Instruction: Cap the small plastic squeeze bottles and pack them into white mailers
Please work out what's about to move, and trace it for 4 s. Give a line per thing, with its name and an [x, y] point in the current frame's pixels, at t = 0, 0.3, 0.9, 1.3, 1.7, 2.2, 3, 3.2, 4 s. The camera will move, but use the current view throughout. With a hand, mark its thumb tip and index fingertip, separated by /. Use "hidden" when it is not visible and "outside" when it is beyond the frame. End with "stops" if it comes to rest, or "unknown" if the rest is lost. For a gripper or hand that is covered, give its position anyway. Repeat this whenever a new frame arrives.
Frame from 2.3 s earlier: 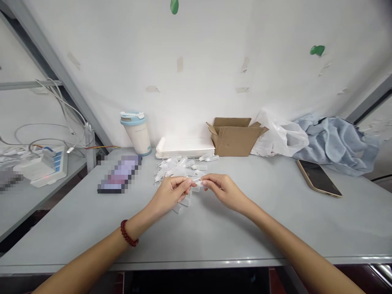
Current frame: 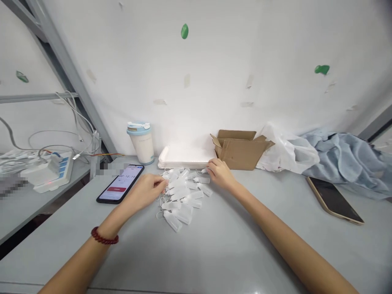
small plastic squeeze bottle: [206, 171] [207, 173] [208, 188] [208, 192] [206, 193] [204, 195] [202, 195] [202, 195] [199, 201]
left hand: [168, 182]/[161, 195] [175, 184]/[168, 198] [191, 193]/[193, 188] [193, 198]/[193, 200] [192, 200]/[193, 203] [193, 196]/[191, 205] [192, 195]/[191, 204] [192, 196]/[191, 203] [194, 202]/[192, 211]
right hand: [209, 169]/[205, 169] [209, 175]/[206, 171] [214, 184]/[216, 195] [211, 189]/[212, 200] [209, 190]/[210, 201] [208, 190]/[211, 203] [207, 190]/[211, 204] [206, 191]/[211, 204] [202, 195]/[201, 207]

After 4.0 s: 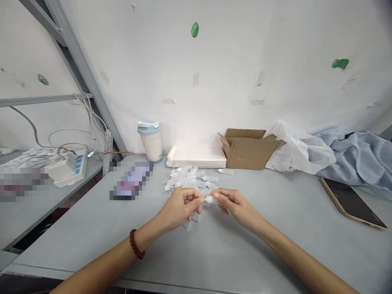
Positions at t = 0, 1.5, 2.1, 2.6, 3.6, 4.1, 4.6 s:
small plastic squeeze bottle: [225, 171] [230, 180] [210, 189] [211, 192] [210, 196] [208, 202] [207, 200]
left hand: [206, 200]/[203, 208] [189, 182]/[183, 194] [196, 187]/[195, 196] [199, 190]/[198, 202] [203, 194]/[205, 205] [202, 202]/[203, 215] [202, 197]/[202, 203]
right hand: [213, 193]/[212, 205] [226, 181]/[224, 173] [215, 190]/[211, 186] [215, 194]/[210, 190] [216, 197]/[211, 194] [215, 208]/[206, 202] [216, 204]/[209, 201]

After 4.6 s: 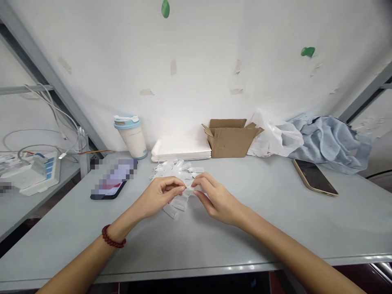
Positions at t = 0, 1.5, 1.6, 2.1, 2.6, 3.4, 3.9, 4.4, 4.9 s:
small plastic squeeze bottle: [190, 189] [189, 187] [189, 187] [196, 169] [197, 170] [197, 170] hidden hidden hidden
white bubble mailer: [181, 147] [181, 147] [181, 147] [181, 147] [178, 146] [176, 145] [182, 163] [188, 156] [215, 190]
left hand: [185, 187]/[186, 193] [180, 187]/[182, 190] [180, 187]/[183, 191] [158, 168]/[161, 167] [157, 167]/[158, 174] [156, 160]/[156, 172] [160, 159]/[160, 166] [164, 170]/[163, 172] [191, 193]/[189, 205]
right hand: [198, 192]/[192, 190] [200, 189]/[192, 190] [198, 190]/[189, 191] [205, 169]/[201, 168] [198, 152]/[198, 154] [202, 149]/[199, 151] [218, 169]/[209, 170] [213, 174]/[207, 171] [200, 208]/[191, 173]

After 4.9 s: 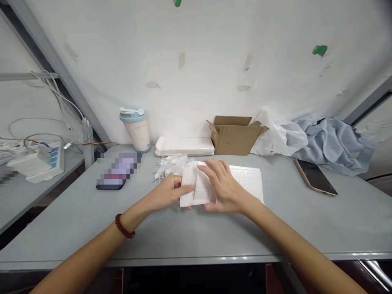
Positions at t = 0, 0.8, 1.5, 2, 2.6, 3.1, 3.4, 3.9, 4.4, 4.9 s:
white bubble mailer: [222, 185] [231, 172] [226, 177] [230, 175] [229, 175] [227, 177] [227, 179] [230, 185] [231, 188] [227, 190]
small plastic squeeze bottle: hidden [174, 160] [189, 171] hidden hidden hidden hidden hidden hidden hidden
small plastic squeeze bottle: hidden hidden hidden hidden [180, 180] [176, 161] [179, 164] [191, 178] hidden hidden
left hand: [196, 187]/[194, 198] [166, 160]/[166, 160] [183, 171]/[183, 174] [172, 167]/[172, 168] [171, 180]/[169, 185] [166, 159]/[165, 163] [169, 160]/[168, 163] [185, 177]/[186, 179] [184, 172]/[191, 192] [187, 177]/[193, 202]
right hand: [203, 202]/[197, 168] [219, 174]/[214, 160] [212, 182]/[208, 168] [216, 174]/[214, 162] [214, 177]/[212, 164] [212, 178]/[209, 166] [210, 182]/[205, 170] [208, 185]/[202, 175] [208, 187]/[199, 175] [205, 192]/[194, 179]

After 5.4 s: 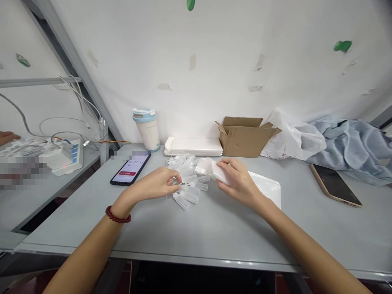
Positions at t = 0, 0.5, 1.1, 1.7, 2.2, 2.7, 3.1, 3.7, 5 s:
white bubble mailer: [239, 181] [236, 181] [240, 184] [244, 186] [243, 188] hidden [229, 179] [224, 173] [261, 160]
small plastic squeeze bottle: hidden [186, 181] [194, 176] [203, 183] hidden hidden hidden hidden hidden
left hand: [181, 186]/[180, 189] [178, 188]/[176, 194] [183, 177]/[180, 182] [199, 186]/[204, 188] [196, 178]/[193, 174] [202, 191]/[194, 192] [198, 177]/[197, 183] [198, 171]/[200, 181] [233, 165]/[225, 169]
right hand: [219, 179]/[214, 166] [218, 184]/[211, 167] [218, 187]/[208, 172] [217, 190]/[206, 175] [216, 191]/[207, 175] [213, 203]/[200, 184] [214, 182]/[209, 162] [212, 186]/[202, 176] [237, 161]/[235, 167]

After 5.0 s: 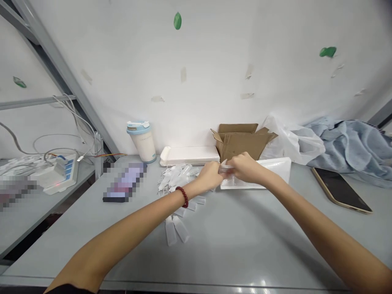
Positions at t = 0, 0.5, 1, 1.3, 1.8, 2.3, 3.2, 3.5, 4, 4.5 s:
white bubble mailer: [255, 173] [246, 174] [244, 173] [248, 171] stops
white bubble mailer: [190, 154] [190, 154] [190, 154] [190, 154] [191, 154] [190, 152] [199, 167] [207, 166] [229, 195] [227, 195]
left hand: [231, 174]/[223, 179] [217, 182]/[211, 185] [224, 190]/[222, 184] [225, 193]/[220, 191] [198, 157]/[195, 157] [197, 155]/[199, 156] [219, 185]/[217, 187] [182, 163]/[178, 153] [200, 198]/[198, 200] [199, 191]/[192, 199]
right hand: [234, 170]/[233, 176] [220, 171]/[218, 166] [221, 187]/[216, 176] [219, 186]/[213, 176] [215, 186]/[210, 178] [212, 185]/[207, 178] [226, 179]/[214, 164] [238, 174]/[218, 160] [211, 213]/[197, 182] [210, 210]/[199, 182]

